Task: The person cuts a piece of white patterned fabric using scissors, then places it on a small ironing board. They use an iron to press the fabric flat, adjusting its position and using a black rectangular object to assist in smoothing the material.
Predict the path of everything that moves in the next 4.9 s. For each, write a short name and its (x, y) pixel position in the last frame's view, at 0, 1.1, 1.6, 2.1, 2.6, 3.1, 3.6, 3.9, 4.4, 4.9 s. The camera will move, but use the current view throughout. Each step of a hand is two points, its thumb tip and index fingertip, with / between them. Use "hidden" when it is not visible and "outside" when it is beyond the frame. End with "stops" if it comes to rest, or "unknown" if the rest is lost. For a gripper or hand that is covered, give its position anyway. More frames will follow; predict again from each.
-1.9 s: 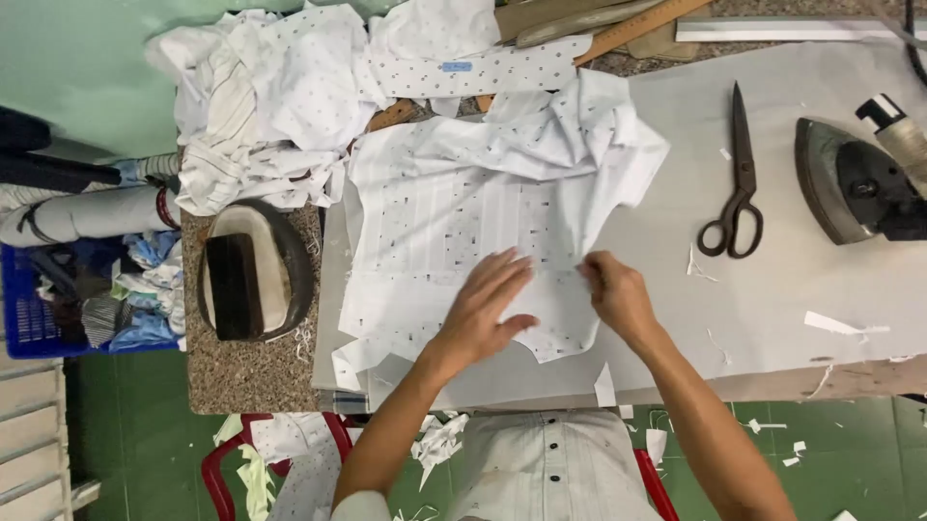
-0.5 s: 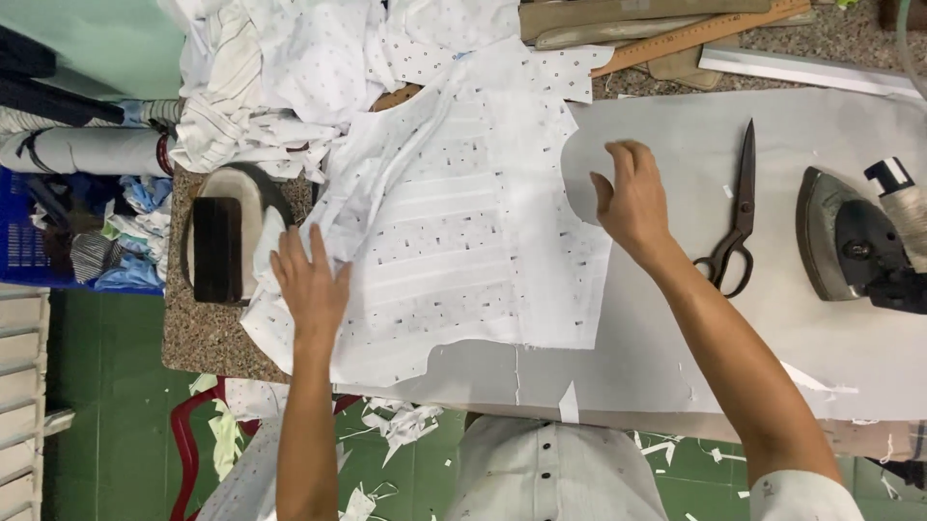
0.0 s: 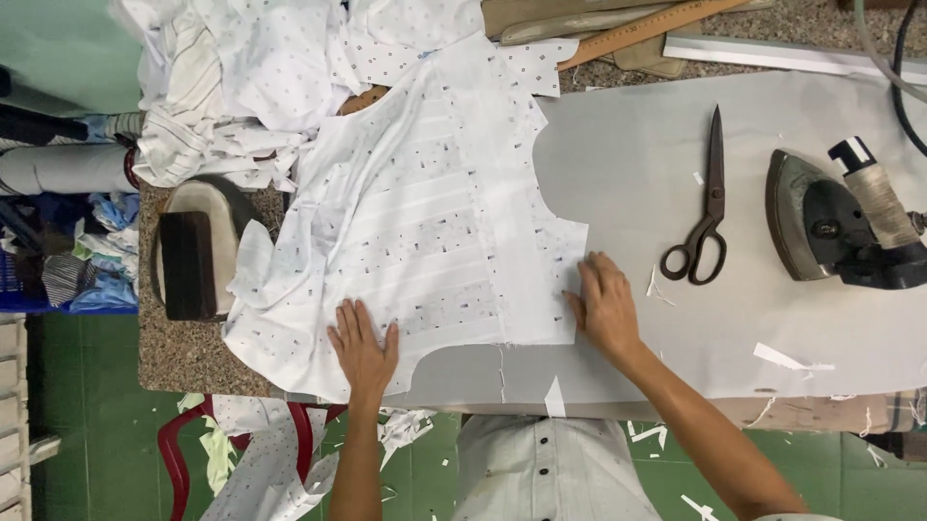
large black scissors: (708, 214) (708, 237) (585, 436) (558, 406) (558, 395) (560, 392) (554, 388) (555, 375) (558, 364) (559, 342)
left hand: (395, 325)/(360, 300) (545, 306)/(524, 262) (479, 303)/(469, 266) (537, 333)/(541, 322) (548, 342)/(552, 335) stops
right hand: (569, 291)/(581, 265) (674, 273)/(703, 262) (577, 489)/(577, 473) (558, 457)/(545, 445) (546, 445)/(537, 446) (542, 437)/(537, 438) (539, 437)/(543, 451) (548, 422)/(544, 427) (548, 413)/(541, 419) (545, 385)/(541, 396)

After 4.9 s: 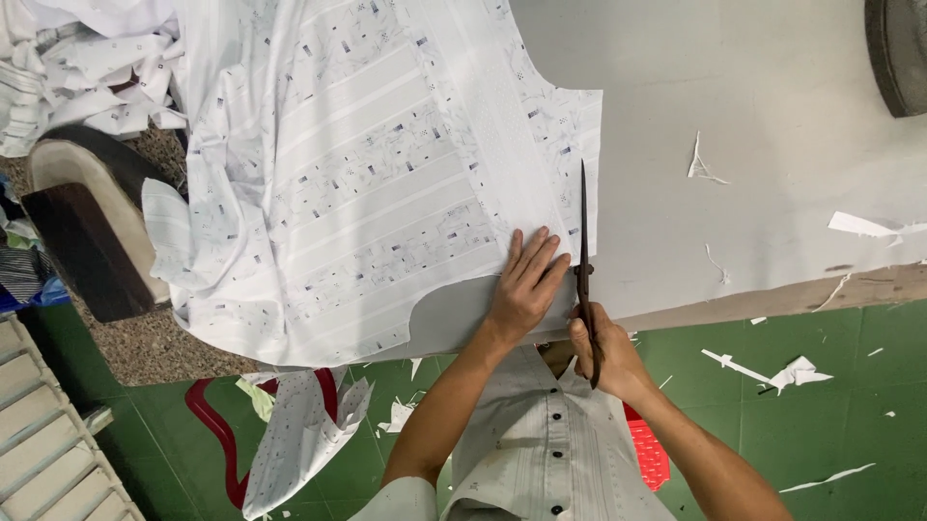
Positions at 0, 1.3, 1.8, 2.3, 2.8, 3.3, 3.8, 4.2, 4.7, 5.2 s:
white patterned shirt panel: (380, 174) (380, 174) (380, 174) (380, 174) (380, 174) (380, 174) (380, 174) (409, 190) (414, 186) (414, 178)
large black scissors: (584, 269) (587, 222) (588, 206) (636, 80) (597, 94) (662, 212) (709, 196) (657, 224) (642, 237) (640, 234)
thin white fabric offcut: hidden hidden hidden (610, 171) (605, 168) (811, 274) stops
left hand: (563, 261)/(570, 256) (561, 264)/(568, 258) (562, 264)/(568, 257) (563, 256)/(556, 245) (589, 278)/(539, 287) (595, 295)/(556, 301) (598, 283)/(597, 272) (566, 267)/(577, 262) stops
right hand: (570, 318)/(565, 326) (578, 265)/(573, 291) (580, 250)/(576, 277) (642, 156)/(671, 115) (671, 114)/(644, 61) (751, 215)/(731, 206) (792, 187)/(791, 190) (722, 227)/(721, 225) (705, 247)/(705, 238) (701, 242)/(717, 228)

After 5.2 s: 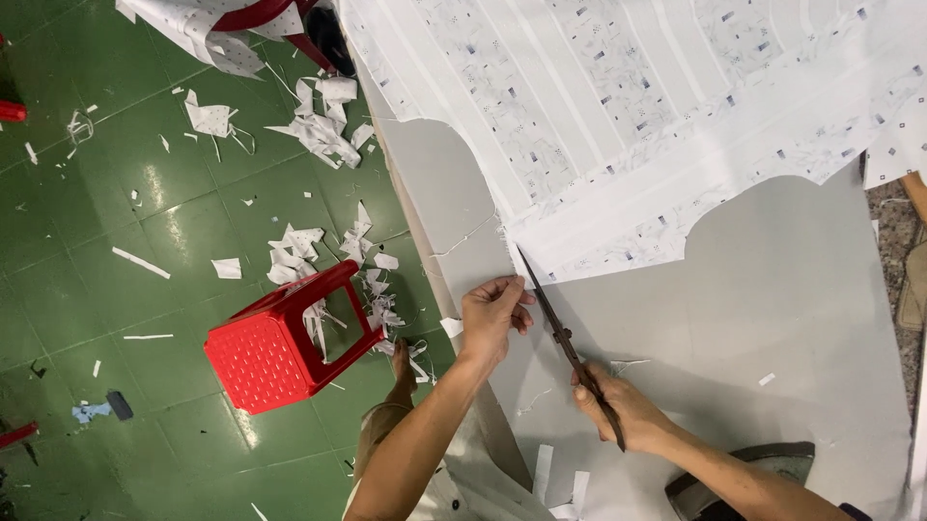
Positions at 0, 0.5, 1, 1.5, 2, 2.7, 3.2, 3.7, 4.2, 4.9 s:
white patterned shirt panel: (616, 104) (610, 104) (608, 107) (609, 108) (608, 106) (614, 105) (619, 75) (619, 75) (622, 51) (471, 139)
large black scissors: (562, 336) (553, 311) (543, 295) (537, 278) (538, 257) (540, 249) (746, 328) (773, 338) (709, 356) (709, 356)
left hand: (522, 277)/(524, 290) (521, 278)/(527, 287) (523, 282)/(526, 287) (523, 281)/(526, 286) (524, 282)/(527, 286) (524, 280)/(528, 285) (247, 274)/(212, 260) (317, 84)/(304, 45) (463, 54)/(475, 14) (356, 28)/(362, 48)
right hand: (577, 387)/(576, 395) (575, 358)/(560, 363) (563, 333)/(565, 368) (550, 312)/(559, 349) (563, 285)/(572, 326) (551, 293)/(558, 304) (685, 336)/(687, 360) (691, 355)/(721, 352) (689, 123)/(705, 128) (541, 159)/(536, 157)

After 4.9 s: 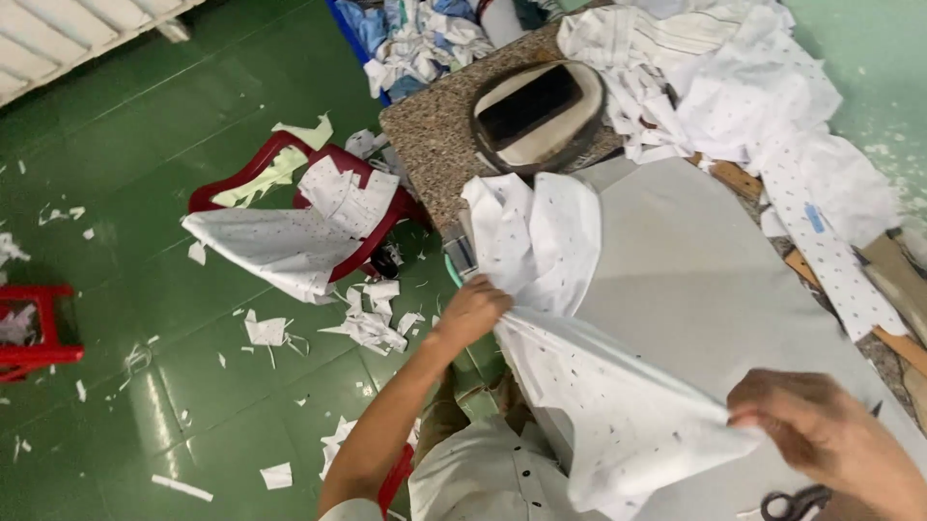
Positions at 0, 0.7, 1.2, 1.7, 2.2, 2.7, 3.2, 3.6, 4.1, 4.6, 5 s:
white patterned shirt panel: (594, 362) (319, 304) (310, 276) (337, 376) (296, 263) stops
large black scissors: (804, 499) (804, 499) (804, 499) (804, 499) (804, 499) (804, 499) (804, 499) (804, 499) (804, 499) (903, 418) (912, 458)
oval pressing pad: (539, 116) (539, 116) (539, 116) (539, 116) (539, 116) (546, 120) (540, 111) (574, 200) (663, 306) (663, 306) (676, 317)
black rectangular block: (530, 106) (530, 106) (530, 106) (530, 106) (530, 106) (530, 106) (526, 91) (529, 151) (525, 199) stops
left hand: (498, 302)/(505, 314) (148, 397)/(149, 386) (134, 410)/(138, 386) (144, 471)/(140, 479) (236, 291)/(201, 282) (368, 265)/(356, 239) (513, 135)/(496, 84) (519, 159)/(511, 145) (554, 283)/(558, 253) (589, 381)/(569, 341) (688, 385)/(700, 346)
right hand: (736, 420)/(733, 420) (403, 195)/(398, 192) (382, 213)/(377, 212) (381, 264)/(389, 277) (311, 198)/(307, 161) (561, 155)/(590, 166) (544, 120)/(551, 142) (593, 225)/(605, 234) (679, 433)/(700, 408) (834, 411)/(868, 402) outside

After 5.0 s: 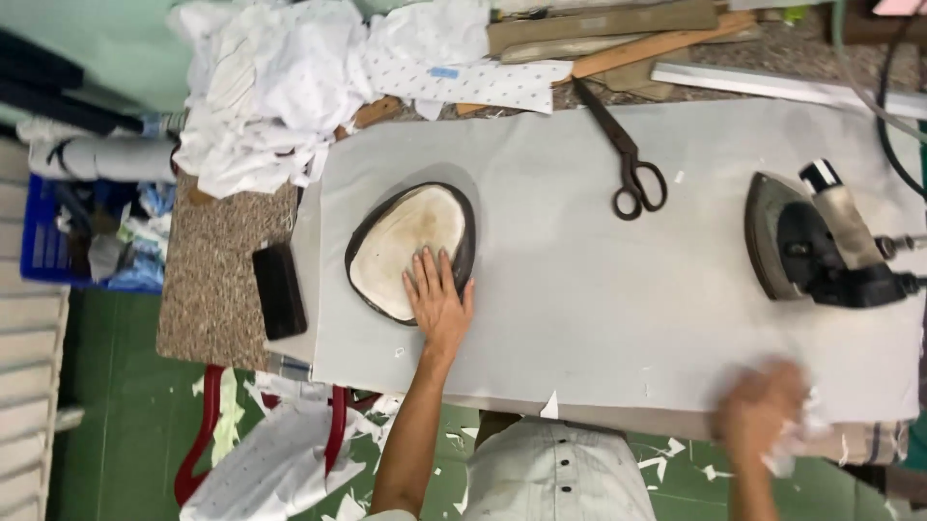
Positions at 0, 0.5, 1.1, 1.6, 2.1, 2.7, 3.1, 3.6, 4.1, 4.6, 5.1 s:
steam iron: (818, 243) (810, 239) (724, 304) (683, 316) stops
oval pressing pad: (410, 252) (407, 252) (406, 255) (407, 246) (404, 245) (414, 253) (410, 250) (401, 250) (451, 341) (457, 337) (438, 347)
white collar piece: hidden hidden hidden hidden hidden hidden (437, 103) (497, 182) (388, 341) (338, 482) (334, 489)
white fabric strip with square dots: (475, 82) (475, 82) (475, 82) (475, 82) (475, 82) (479, 75) (418, 68) (429, 112) (478, 184) stops
small white fabric scrap: (724, 376) (724, 376) (724, 376) (664, 177) (447, 211) (257, 241) stops
left hand: (471, 278)/(441, 250) (450, 308)/(428, 284) (423, 323)/(378, 311) (431, 274)/(398, 254) (429, 273)/(397, 255) (419, 302)/(373, 302) (409, 303)/(372, 299) (366, 262)/(354, 276) (405, 377)/(418, 357) (294, 479)/(306, 468) (309, 482)/(299, 473)
right hand: (754, 384)/(782, 364) (804, 213)/(842, 206) (709, 287)/(742, 275) (695, 194)/(695, 177) (513, 135)/(504, 117) (512, 89)/(512, 81) (501, 108)/(510, 106) (560, 186)/(568, 185) (442, 348)/(435, 346) (525, 440)/(528, 414) (487, 383)/(513, 352)

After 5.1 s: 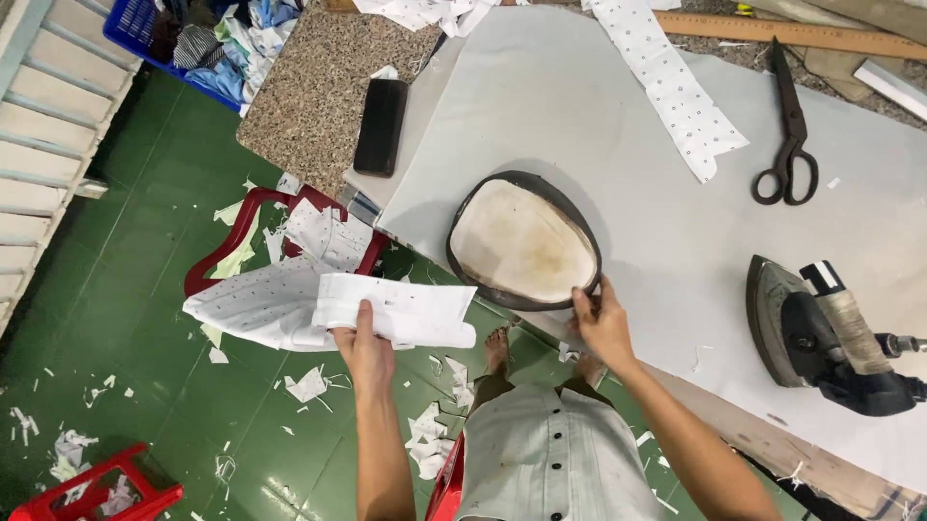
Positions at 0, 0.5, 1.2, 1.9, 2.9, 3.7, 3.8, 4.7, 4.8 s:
steam iron: (823, 333) (823, 333) (806, 335) (579, 242) (561, 198) (557, 209) (565, 223) (530, 205) (533, 204)
black rectangular block: (380, 127) (380, 127) (380, 127) (380, 127) (514, 108) (511, 115) stops
white collar piece: (395, 310) (478, 181) (461, 235) (432, 211) (470, 193) (441, 209) stops
left hand: (364, 300)/(352, 291) (489, 212)/(431, 190) (538, 282)/(515, 244) (523, 258)/(487, 211) (483, 132)/(501, 106) (537, 268)/(490, 235) (539, 275)/(489, 239) (545, 281)/(480, 242) (544, 281)/(479, 242)
right hand: (568, 289)/(595, 278) outside/(629, 480) (828, 351)/(862, 323) (557, 239)/(565, 211) (510, 193)/(529, 176) (521, 219)/(535, 194) (534, 227)/(551, 202) (483, 195)/(516, 177) (487, 188)/(519, 177)

